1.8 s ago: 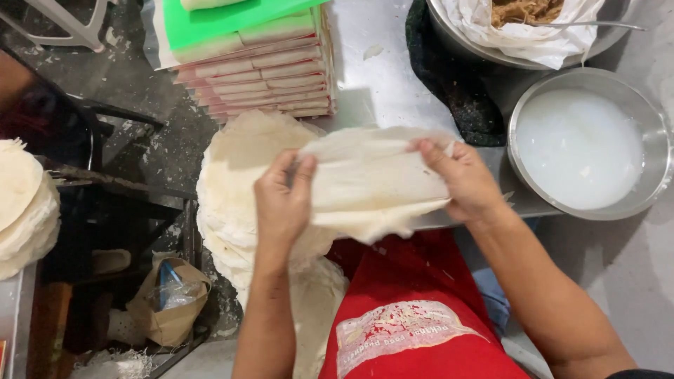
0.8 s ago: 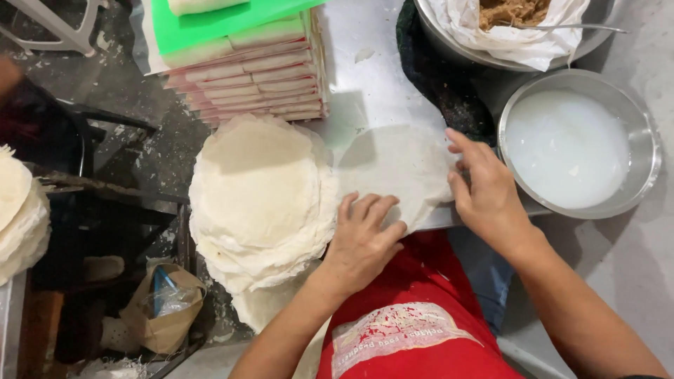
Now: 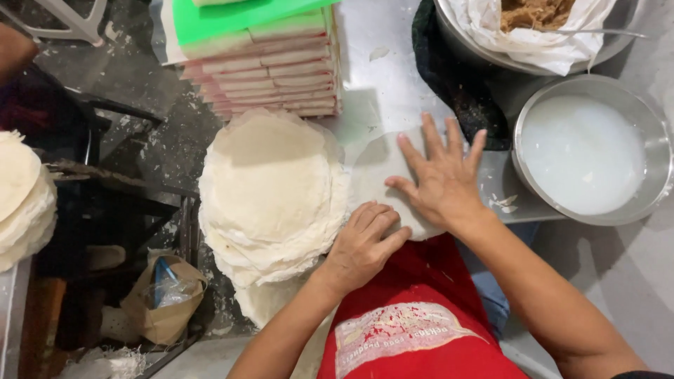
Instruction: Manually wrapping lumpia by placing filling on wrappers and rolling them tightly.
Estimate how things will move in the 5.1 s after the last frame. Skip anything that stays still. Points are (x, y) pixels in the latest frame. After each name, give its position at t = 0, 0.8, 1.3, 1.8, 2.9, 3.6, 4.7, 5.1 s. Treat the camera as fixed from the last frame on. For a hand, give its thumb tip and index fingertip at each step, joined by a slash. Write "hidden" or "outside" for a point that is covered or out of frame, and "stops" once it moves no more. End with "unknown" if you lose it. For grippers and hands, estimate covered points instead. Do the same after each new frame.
metal fork: (579, 31) (562, 20) (548, 5) outside (486, 201) (439, 201) (580, 32) (580, 32)
thin round lumpia wrapper: (405, 185) (416, 186) (416, 186) (416, 186) (416, 186) (416, 186) (413, 173) (413, 177)
left hand: (406, 234)/(408, 229) (401, 224)/(409, 232) (403, 223)/(408, 230) (403, 224)/(404, 232) (403, 221)/(406, 233) (396, 226)/(399, 233) (399, 181)/(408, 175) (406, 216)/(407, 215)
right hand: (383, 180)/(400, 141) (592, 42)/(568, 33) unknown

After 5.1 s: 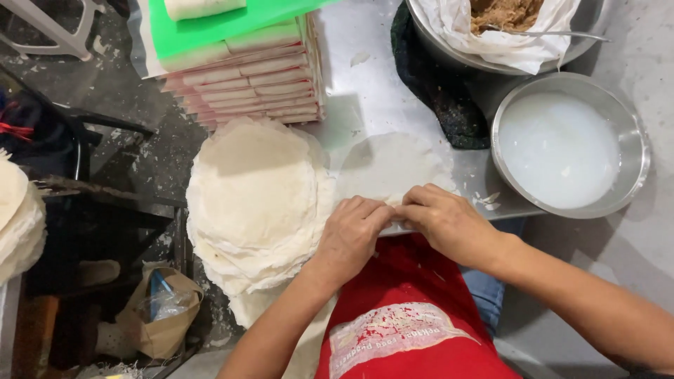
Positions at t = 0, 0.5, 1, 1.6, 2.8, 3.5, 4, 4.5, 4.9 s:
thin round lumpia wrapper: (395, 179) (399, 173) (374, 170) (383, 170) (385, 169) (386, 164) (387, 149) (388, 137) (384, 134)
left hand: (390, 218)/(391, 217) (395, 195)/(395, 192) (373, 204)/(385, 199) (386, 202)/(389, 197) (386, 196)/(379, 188) (374, 179)/(369, 177) (363, 150)/(367, 154) (372, 147)/(371, 133) (373, 122)/(369, 105)
right hand: (403, 221)/(401, 220) (435, 185)/(423, 177) (406, 190)/(386, 172) (398, 196)/(387, 189) (394, 191)/(397, 188) (397, 165)/(393, 168) (409, 147)/(402, 154) (402, 146)/(398, 134) (390, 147)/(392, 122)

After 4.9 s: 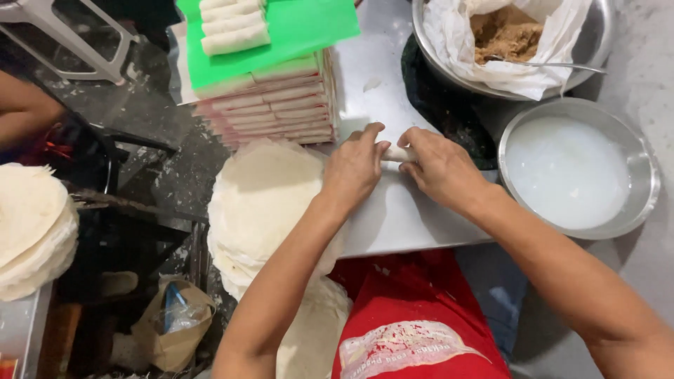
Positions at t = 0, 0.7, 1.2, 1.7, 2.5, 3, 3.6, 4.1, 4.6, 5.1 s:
thin round lumpia wrapper: (395, 154) (226, 56) (236, 55) stops
thin round lumpia wrapper: hidden hidden (273, 199) (267, 213) (400, 209) (399, 211) (389, 223) (427, 201) (425, 176) (402, 185)
thin round lumpia wrapper: hidden hidden hidden hidden (395, 212) (386, 213) (382, 221) (322, 218) (255, 200) (274, 189)
left hand: (385, 143)/(380, 127) (206, 65)/(198, 55) (168, 135)/(149, 109) (224, 239)/(218, 231) (369, 208)/(376, 206) (365, 214)/(361, 213) (372, 193)/(376, 191) (273, 195)/(288, 183) (199, 165)/(212, 153) (407, 263)/(397, 235)

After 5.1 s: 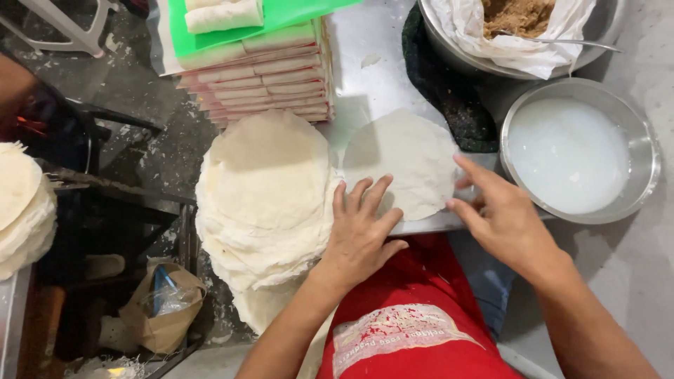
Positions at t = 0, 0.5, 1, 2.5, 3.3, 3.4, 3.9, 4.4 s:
metal fork: (556, 41) (556, 41) (556, 41) (535, 7) (427, 216) (436, 216) (428, 215) (433, 200)
thin round lumpia wrapper: (400, 166) (399, 187) (398, 190) (398, 191) (401, 184) (401, 184) (402, 190) (402, 190)
left hand: (403, 247)/(394, 218) (389, 223)/(391, 236) (395, 234)/(396, 236) (395, 231)/(393, 238) (398, 223)/(396, 229) (391, 215)/(388, 221) (389, 230)/(389, 235) (389, 230)/(388, 236)
right hand: (453, 206)/(454, 156) (472, 167)/(483, 128) (360, 190)/(379, 149) (547, 8)/outside (452, 227)/(427, 216) (470, 228)/(438, 213) (461, 220)/(433, 211) (468, 210)/(437, 198)

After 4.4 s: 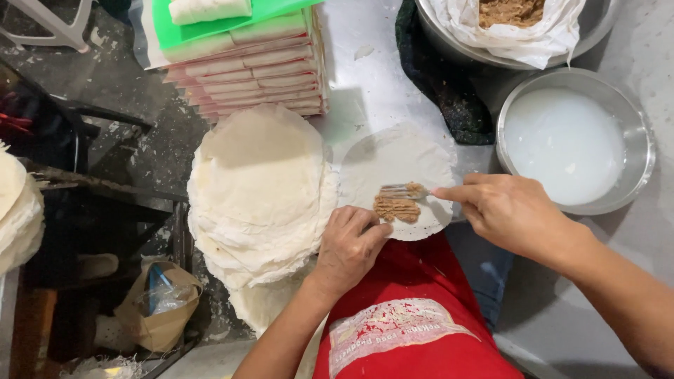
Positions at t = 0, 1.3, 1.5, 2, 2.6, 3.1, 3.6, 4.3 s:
metal fork: (430, 192) (559, 12) stops
thin round lumpia wrapper: (398, 182) (399, 173) (400, 172) (401, 165) (381, 167) (388, 164) stops
left hand: (386, 223)/(385, 229) (396, 208)/(398, 206) (391, 207)/(394, 209) (395, 186)/(406, 182) (344, 192)/(349, 194) (383, 201)/(393, 186) (386, 193)/(384, 178) (374, 164)/(375, 168)
right hand: (465, 202)/(434, 190) (406, 213)/(407, 213) (406, 214)/(405, 213) (439, 187)/(432, 181) (407, 185)/(390, 186) (403, 197)/(399, 190) (398, 182)/(400, 184) (402, 169)/(403, 171)

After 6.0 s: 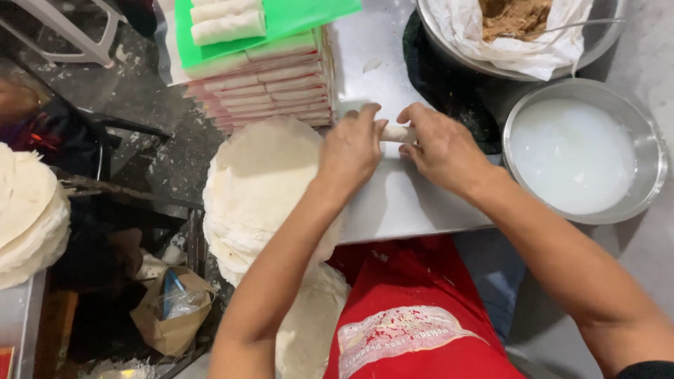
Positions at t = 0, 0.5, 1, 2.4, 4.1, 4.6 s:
thin round lumpia wrapper: (396, 134) (225, 17) (226, 46) (230, 42) stops
thin round lumpia wrapper: (272, 177) (272, 177) (272, 177) (411, 172) (402, 188) (402, 188)
left hand: (383, 120)/(377, 110) (156, 28)/(173, 24) (210, 50)/(201, 54) (395, 196)/(390, 176) (390, 227)/(393, 239) (389, 228)/(392, 240)
right hand: (405, 150)/(404, 121) (266, 21)/(288, 28) (254, 30)/(263, 36) (496, 149)/(492, 121) (480, 77)/(468, 62) unknown

